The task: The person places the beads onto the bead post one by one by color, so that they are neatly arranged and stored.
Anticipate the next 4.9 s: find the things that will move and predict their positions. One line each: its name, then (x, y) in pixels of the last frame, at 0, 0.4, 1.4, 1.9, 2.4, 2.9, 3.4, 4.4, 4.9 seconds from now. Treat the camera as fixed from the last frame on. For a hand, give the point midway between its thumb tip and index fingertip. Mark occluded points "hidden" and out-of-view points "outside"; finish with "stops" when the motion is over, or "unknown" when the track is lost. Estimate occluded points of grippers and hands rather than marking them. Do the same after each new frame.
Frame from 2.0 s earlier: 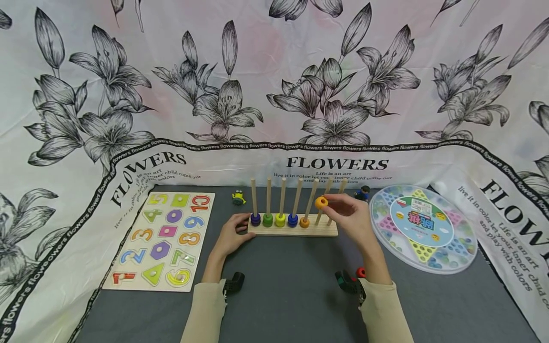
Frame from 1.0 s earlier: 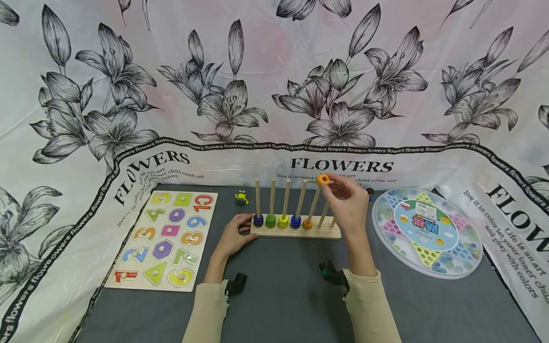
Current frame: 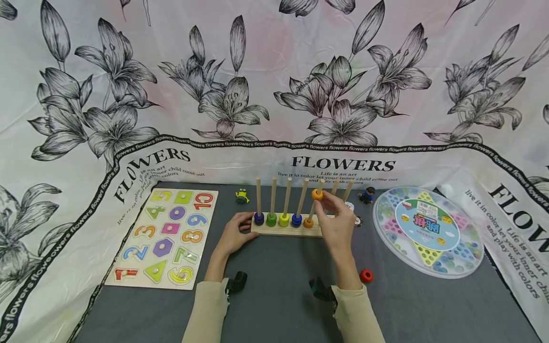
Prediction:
orange ring bead: (317, 194) (313, 209) (309, 219) stops
red ring bead: (366, 276) (366, 276) (366, 276) (366, 276) (368, 276) (365, 260) (353, 212) (341, 178) (336, 180)
right hand: (322, 197) (318, 211) (336, 225) (363, 257) (367, 272) (366, 258) (357, 213) (344, 177) (339, 180)

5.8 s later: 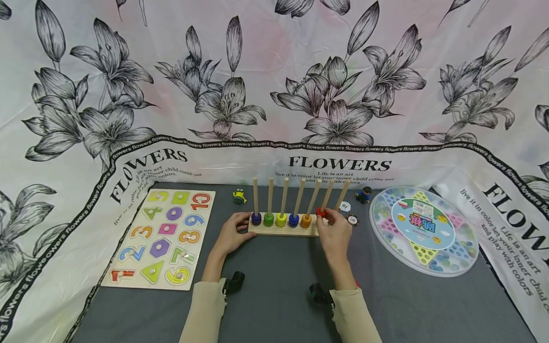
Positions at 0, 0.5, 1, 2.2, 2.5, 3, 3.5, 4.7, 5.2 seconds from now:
red ring bead: (321, 212) (318, 222) stops
red ring bead: (358, 284) (358, 284) (358, 284) (353, 287) (352, 286) (353, 291) (344, 294) (337, 225) (340, 187)
right hand: (325, 212) (323, 223) (328, 227) (355, 279) (354, 280) (352, 269) (347, 282) (341, 225) (345, 189)

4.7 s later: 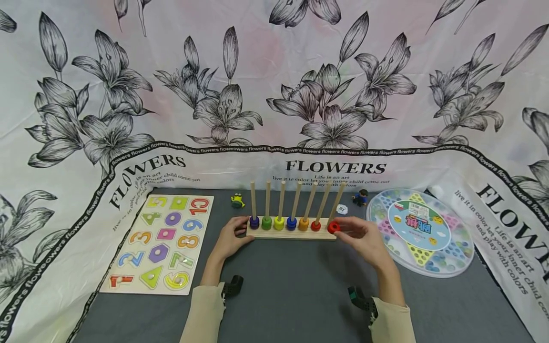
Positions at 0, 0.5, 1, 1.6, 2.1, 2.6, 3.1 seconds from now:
red ring bead: (334, 227) (335, 190) (332, 180) (328, 180) (325, 190) (321, 204) (318, 215)
right hand: (337, 226) (341, 191) (336, 180) (333, 178) (330, 188) (326, 203) (323, 213)

